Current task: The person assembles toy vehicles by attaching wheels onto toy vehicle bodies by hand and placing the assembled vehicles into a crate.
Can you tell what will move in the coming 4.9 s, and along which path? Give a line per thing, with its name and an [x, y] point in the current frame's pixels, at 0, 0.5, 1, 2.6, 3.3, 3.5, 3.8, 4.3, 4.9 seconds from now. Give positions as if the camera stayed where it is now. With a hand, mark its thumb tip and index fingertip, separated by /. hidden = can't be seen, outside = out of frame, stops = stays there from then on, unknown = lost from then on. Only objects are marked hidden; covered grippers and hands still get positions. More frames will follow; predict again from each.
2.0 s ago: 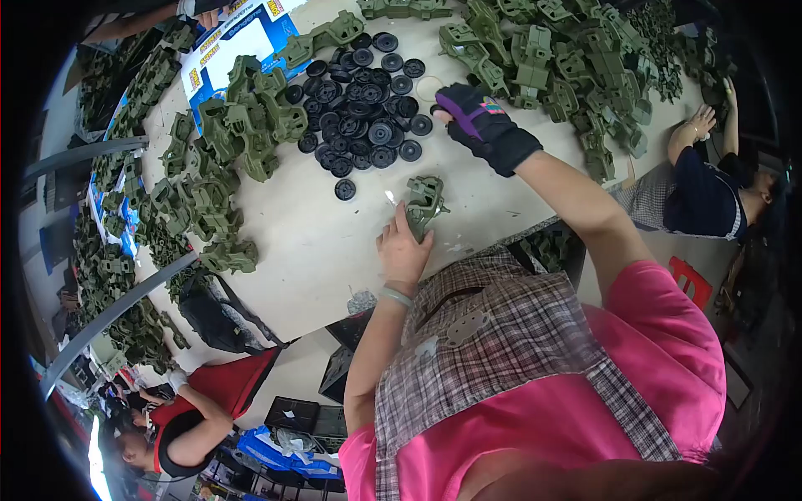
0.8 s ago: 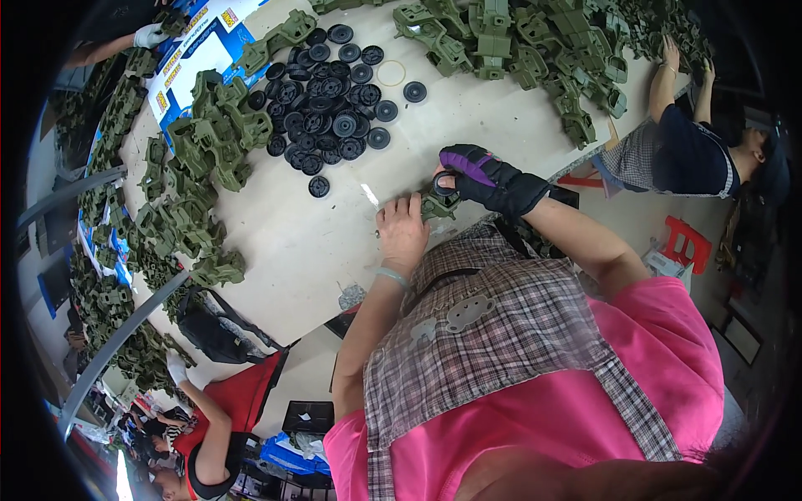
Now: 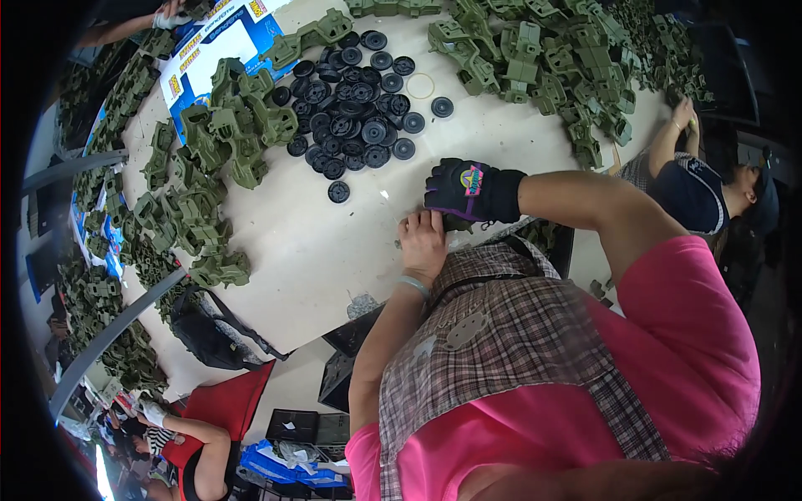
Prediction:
green toy vehicle body: [449, 222] [450, 217] [436, 220] [439, 229] [442, 228] [436, 217] [434, 233] [438, 196] [445, 213]
black toy wheel: hidden hidden [462, 244] [465, 244] [465, 245] [465, 246] [400, 254] hidden hidden
black toy wheel: [441, 106] [441, 106] [441, 106] hidden hidden hidden [426, 193] hidden hidden
black toy wheel: [414, 121] [414, 121] [414, 121] [414, 121] [414, 121] [414, 121] [414, 121] [414, 121] [455, 181]
left hand: [439, 229]/[433, 210] [439, 225]/[432, 205] [414, 228]/[427, 186] [467, 230]/[417, 205] [467, 235]/[420, 207] [461, 232]/[406, 200] [405, 223]/[441, 218] [433, 223]/[416, 190] [437, 232]/[425, 201]
right hand: [447, 211]/[436, 198] [443, 206]/[434, 196] [464, 130]/[462, 110] [411, 212]/[399, 201] [393, 175]/[394, 166] [401, 158]/[403, 152] [442, 176]/[425, 173] [437, 141]/[435, 116] [466, 191]/[446, 169]

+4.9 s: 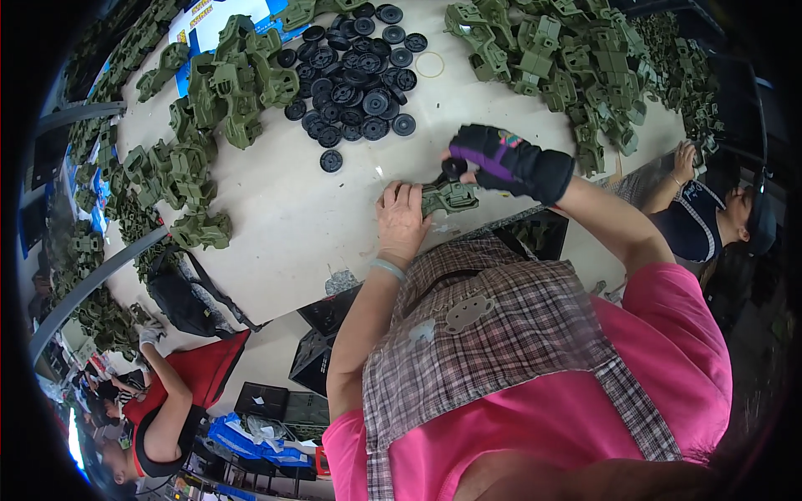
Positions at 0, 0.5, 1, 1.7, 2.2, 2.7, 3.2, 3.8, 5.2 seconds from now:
green toy vehicle body: [439, 199] [436, 198] [443, 198] [441, 197] [425, 189] [425, 193] [427, 192] [439, 211] [434, 197]
black toy wheel: [454, 167] hidden hidden hidden [447, 222] [452, 228] [450, 227] [453, 227] [472, 241]
black toy wheel: [403, 124] [403, 124] [403, 124] [403, 124] [403, 124] [401, 124] [430, 169] hidden [489, 174]
left hand: [428, 217]/[420, 184] [428, 216]/[420, 187] [432, 215]/[423, 186] [425, 209]/[422, 179] [428, 202]/[382, 180] [453, 217]/[397, 180] [454, 216]/[397, 179] [456, 216]/[402, 184] [487, 221]/[460, 178]
right hand: [464, 178]/[446, 153] [471, 201]/[451, 177] [438, 179]/[429, 162] [433, 185]/[429, 165] [410, 136]/[406, 109] [405, 137]/[406, 114] [441, 183]/[425, 156] [407, 192]/[392, 182] [523, 227]/[512, 220]

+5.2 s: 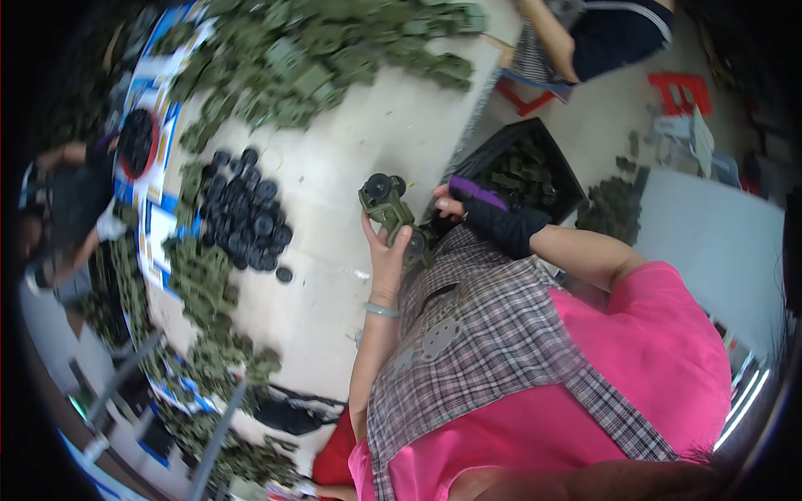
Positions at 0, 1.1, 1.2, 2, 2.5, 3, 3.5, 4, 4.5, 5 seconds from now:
green toy vehicle body: [393, 218] [523, 197] hidden hidden hidden hidden hidden hidden hidden hidden
green toy vehicle body: hidden hidden hidden hidden [355, 219] [349, 271] [349, 248] [361, 224] [374, 234] [373, 238]
black toy wheel: [266, 190] [266, 190] [266, 190] [266, 190] [266, 190] [265, 189] [322, 179] [344, 177] [354, 221] [360, 224]
left hand: [407, 226]/[368, 207] [445, 264]/[439, 241] [446, 261]/[440, 238] [429, 263]/[415, 242] [390, 239]/[333, 227] [372, 283]/[334, 278] [370, 264]/[336, 256] [373, 248]/[342, 231] [371, 251]/[355, 231] [375, 258]/[348, 241]
right hand: [441, 201]/[437, 197] [560, 209]/[561, 199] [560, 205]/[560, 195] [351, 77]/[357, 24] [347, 213]/[333, 173] [280, 192]/[275, 180] [339, 177]/[325, 170] [367, 174]/[341, 168] [373, 214]/[345, 213] [386, 217]/[353, 213]

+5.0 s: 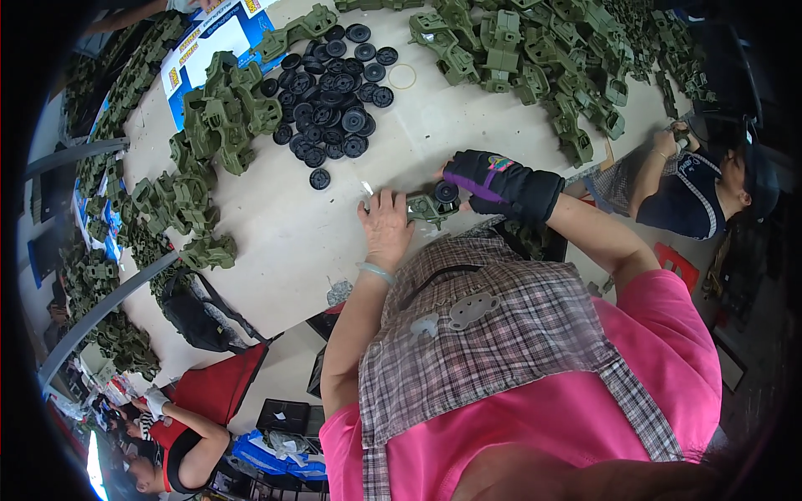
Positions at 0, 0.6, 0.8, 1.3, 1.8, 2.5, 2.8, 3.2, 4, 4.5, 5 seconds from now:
green toy vehicle body: [424, 209] [425, 213] [427, 210] [422, 212] [413, 195] [424, 191] [426, 191] [428, 200] [431, 207] [422, 217] [419, 179]
black toy wheel: [446, 192] hidden hidden hidden [445, 220] [450, 234] [452, 233] [451, 233] [453, 233] [390, 238] hidden
black toy wheel: [382, 96] [382, 96] [382, 96] [382, 96] [384, 96] [433, 172] [436, 178] hidden hidden [413, 180] hidden
left hand: [409, 225]/[401, 195] [407, 209]/[407, 201] [410, 209]/[407, 201] [402, 211]/[403, 197] [410, 199]/[366, 176] [445, 210]/[401, 179] [445, 210]/[402, 178] [446, 209]/[404, 180] [453, 207]/[403, 178] [410, 203]/[428, 199] [423, 212]/[397, 176]
right hand: [463, 202]/[442, 179] [424, 205]/[414, 188] [422, 204]/[415, 185] [427, 192]/[422, 170] [393, 114]/[387, 90] [431, 169]/[426, 167] [433, 179]/[429, 170] [409, 170]/[396, 159] [405, 138]/[414, 136] [430, 166]/[421, 166] [401, 133]/[393, 103]

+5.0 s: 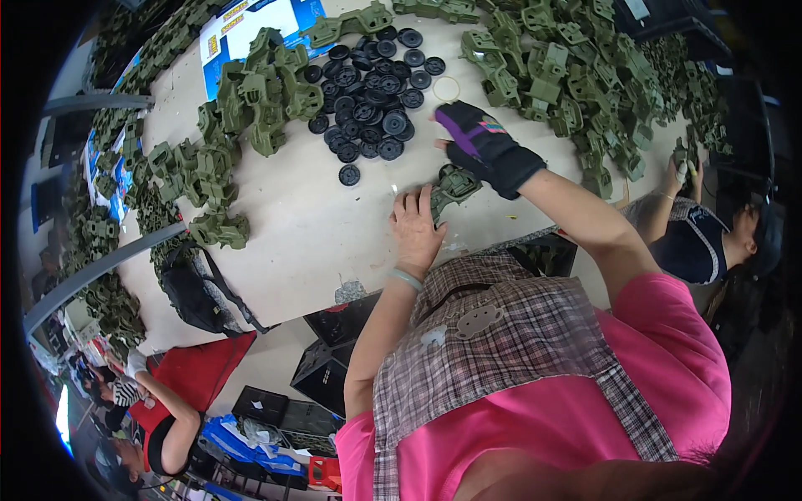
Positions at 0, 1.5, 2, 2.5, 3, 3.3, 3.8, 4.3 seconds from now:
green toy vehicle body: [446, 192] [458, 214] [455, 216] [443, 203] [434, 196] [451, 198] [452, 203] [455, 224]
black toy wheel: hidden hidden hidden [469, 220] [470, 219] [474, 233] stops
black toy wheel: hidden [398, 120] [398, 120] [398, 120] [403, 117] [470, 168] [462, 176] hidden
left hand: [445, 225]/[426, 185] [450, 228]/[443, 199] [452, 225]/[446, 199] [410, 208]/[415, 168] [468, 209]/[403, 194] [474, 222]/[422, 182] [471, 226]/[422, 184] [474, 230]/[428, 187]
right hand: [439, 143]/[436, 113] [458, 194]/[449, 172] [451, 204]/[446, 187] [434, 153]/[438, 135] [414, 124]/[410, 109] [466, 163]/[462, 159] [460, 175]/[457, 169] [434, 191]/[424, 178]

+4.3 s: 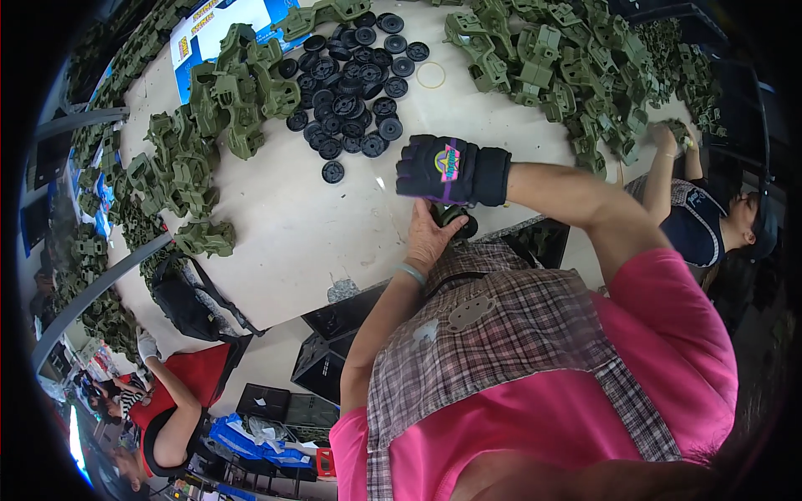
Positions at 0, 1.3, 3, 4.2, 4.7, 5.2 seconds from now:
green toy vehicle body: [445, 214] [474, 200] hidden hidden hidden hidden
green toy vehicle body: hidden hidden [468, 192] [450, 209] stops
black toy wheel: hidden hidden hidden [481, 163] [462, 199] [470, 208]
left hand: [465, 220]/[415, 178] [475, 233]/[448, 171] [466, 195]/[448, 162] [437, 227]/[447, 191] [429, 228]/[423, 201] [432, 223]/[434, 197]
right hand: [422, 185]/[411, 172] [489, 217]/[486, 196] [486, 227]/[495, 201] [476, 163]/[469, 158] [461, 198]/[456, 189] [471, 206]/[471, 197]

